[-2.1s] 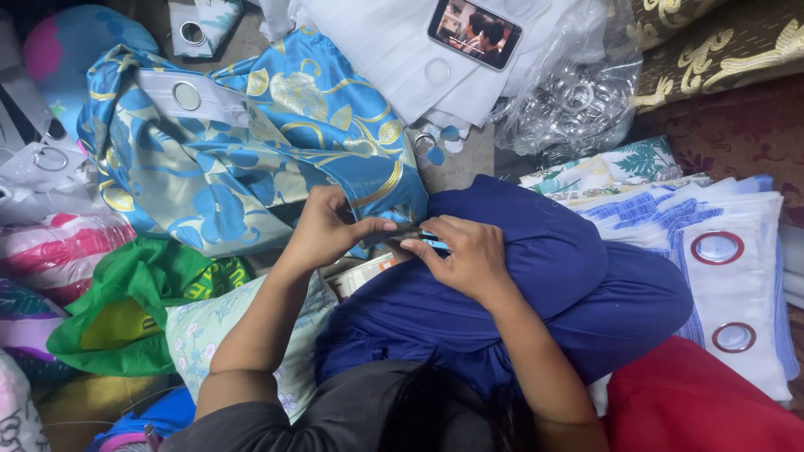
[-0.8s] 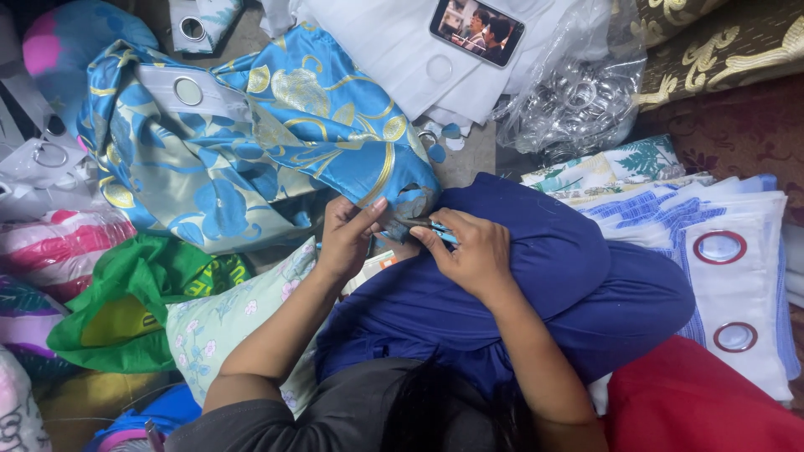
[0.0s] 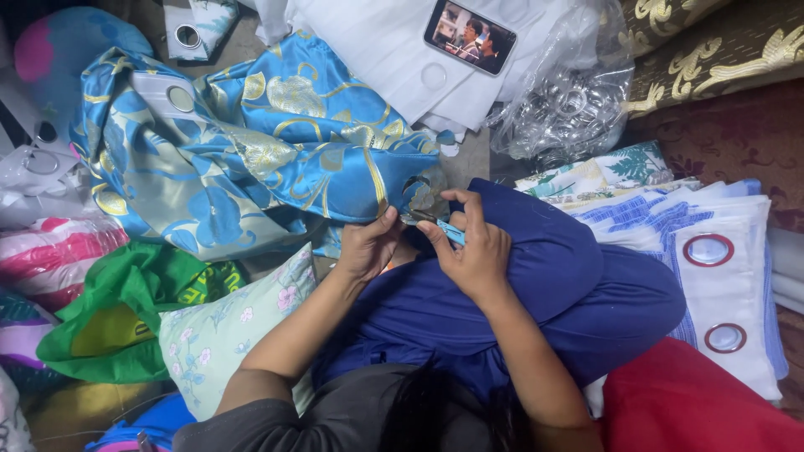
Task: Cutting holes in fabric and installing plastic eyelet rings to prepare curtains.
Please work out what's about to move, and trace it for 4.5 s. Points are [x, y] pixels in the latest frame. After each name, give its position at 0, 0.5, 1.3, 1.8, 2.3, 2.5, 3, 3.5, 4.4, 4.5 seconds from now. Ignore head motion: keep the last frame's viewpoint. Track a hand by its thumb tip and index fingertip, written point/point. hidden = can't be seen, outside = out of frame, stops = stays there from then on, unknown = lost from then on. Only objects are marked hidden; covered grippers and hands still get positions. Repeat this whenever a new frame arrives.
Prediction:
blue and gold floral satin curtain: [249, 153] [252, 154] [257, 155] [257, 152] [249, 152] [247, 154] [252, 155] [269, 150] [248, 145] [250, 149]
light blue thread snips: [440, 227] [446, 225] [446, 222] [459, 226] [471, 212] [469, 201] [469, 202] [377, 269] [422, 247] [420, 248]
small round blue fabric cutout: hidden hidden hidden hidden hidden hidden [413, 198] [452, 175] stops
left hand: [399, 209]/[388, 180] [411, 208]/[404, 175] [421, 200]/[430, 174] [415, 182]/[413, 161] [396, 191]/[387, 174] [404, 203]/[394, 194] [417, 222]/[405, 200] [351, 188]/[325, 215] [415, 147]/[418, 138] [415, 138]/[420, 130]
right hand: [419, 222]/[446, 197] [428, 217]/[452, 200] [426, 213]/[455, 211] [480, 200]/[457, 209] [434, 203]/[440, 209] [429, 196]/[444, 204] [431, 195]/[450, 200] [357, 267]/[373, 250] [388, 237]/[412, 258] [387, 239]/[411, 257]

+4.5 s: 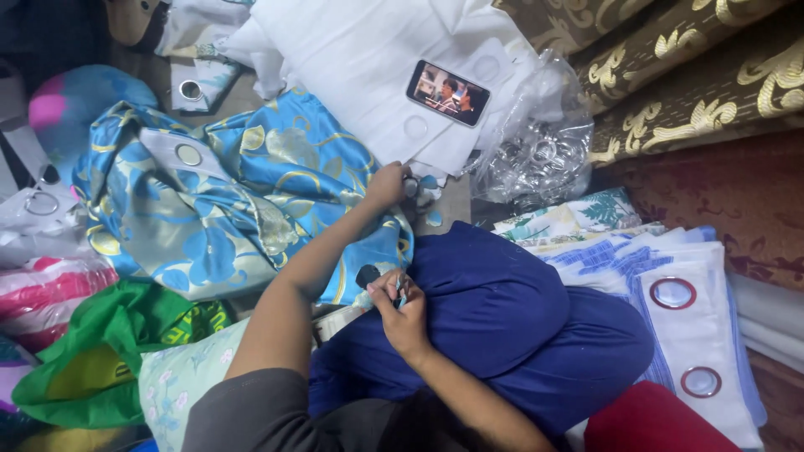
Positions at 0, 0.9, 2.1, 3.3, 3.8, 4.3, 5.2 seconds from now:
blue and gold floral satin curtain: [244, 201] [244, 216] [242, 219] [245, 215] [245, 214] [246, 215] [251, 209]
light blue thread snips: [402, 293] [423, 292] [468, 258] [462, 249] [447, 270] [438, 272] [392, 305]
silver and red eyelet ring: [410, 183] [406, 269] [416, 260] [416, 245] [415, 247] [411, 253] [347, 279]
left hand: [404, 184]/[408, 177] [373, 281]/[366, 281] [409, 254]/[417, 266] [415, 257]/[406, 247] [416, 243]/[407, 230] [414, 249]/[405, 235] [284, 184]/[290, 184]
right hand: [371, 283]/[393, 301] [400, 272]/[406, 283] [417, 261]/[436, 245] [417, 262]/[438, 245] [408, 264]/[434, 267] [404, 263]/[422, 268] [389, 308]/[389, 293]

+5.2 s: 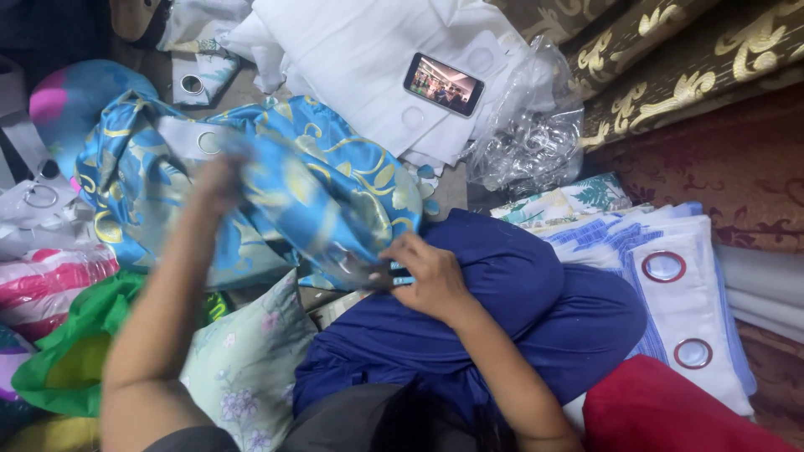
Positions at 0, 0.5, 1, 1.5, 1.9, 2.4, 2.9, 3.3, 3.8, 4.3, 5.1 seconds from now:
blue and gold floral satin curtain: [251, 191] [177, 151] [272, 163] [272, 163] [271, 167] [272, 173] [272, 172] [266, 170] [248, 180] [252, 182] [255, 180]
light blue thread snips: [392, 274] [418, 249] [446, 238] [449, 236] [443, 233] [442, 237] [438, 232] [445, 229] [469, 222] [470, 244] [458, 254]
left hand: [284, 166]/[290, 168] [164, 53]/[179, 24] [437, 194]/[422, 193] [431, 194]/[424, 186] [427, 206]/[422, 198] [422, 209]/[418, 197] [409, 211]/[407, 201] [415, 217]/[414, 206] [425, 219]/[409, 210] [430, 246]/[394, 244] [427, 259]/[410, 248]
right hand: [389, 277]/[390, 262] [410, 244]/[410, 241] [452, 210]/[423, 230] [452, 210]/[427, 230] [445, 215]/[428, 239] [443, 217]/[424, 239] [439, 216]/[425, 241] [447, 224]/[432, 233] [445, 204]/[447, 231] [441, 231]/[453, 245] [451, 258]/[477, 240]

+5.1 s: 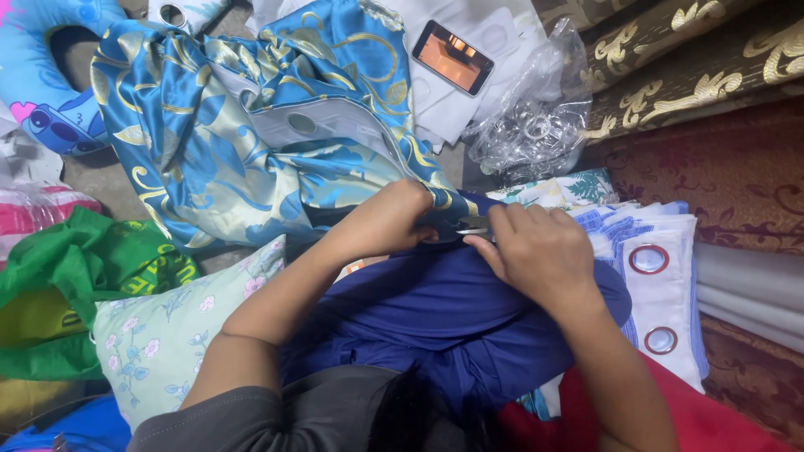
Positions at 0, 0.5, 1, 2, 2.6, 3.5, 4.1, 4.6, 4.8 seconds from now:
blue and gold floral satin curtain: [261, 131] [264, 133] [261, 129] [243, 153] [267, 137] [300, 117] [295, 111] stops
light blue thread snips: [477, 232] [457, 227] [457, 203] [437, 205] [445, 197] [471, 190] [474, 191] [470, 200] [467, 200]
left hand: [438, 236]/[421, 224] [433, 223]/[415, 213] [422, 187]/[401, 191] [414, 179]/[393, 181] [410, 156]/[406, 158] [429, 155]/[435, 142] [436, 165]/[436, 137] [442, 174]/[446, 144] [438, 183]/[439, 151]
right hand: [471, 236]/[498, 220] [456, 228]/[482, 219] [440, 209]/[468, 200] [421, 211]/[446, 195] [425, 198]/[449, 198] [450, 189]/[476, 188] [454, 180]/[482, 187] [451, 187]/[474, 198] [451, 188]/[470, 199]

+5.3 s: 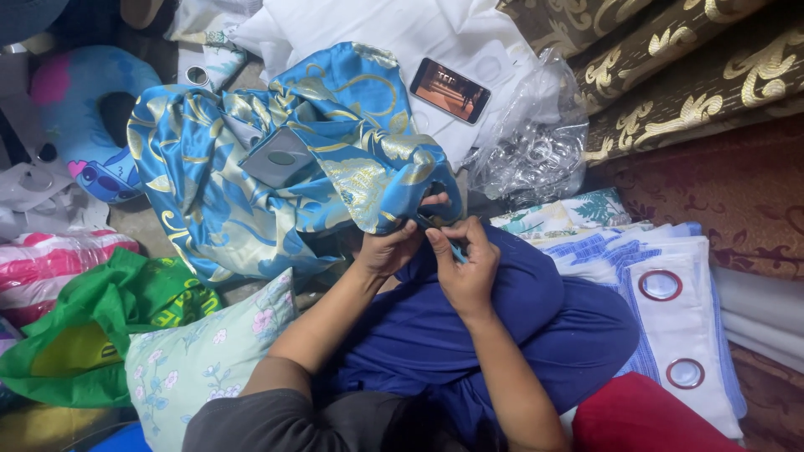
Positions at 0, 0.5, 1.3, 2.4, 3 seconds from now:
blue and gold floral satin curtain: [283, 166] [283, 164] [281, 160] [293, 145] [293, 145]
light blue thread snips: [448, 244] [447, 242] [472, 247] [432, 266] [431, 266]
left hand: [424, 222]/[428, 190] [424, 225]/[415, 189] [407, 197]/[411, 191] [467, 180]/[472, 174] [505, 173]/[527, 168]
right hand: [432, 229]/[449, 240] [426, 228]/[443, 239] [442, 223]/[451, 230] [413, 252]/[418, 251] [412, 259]/[419, 255]

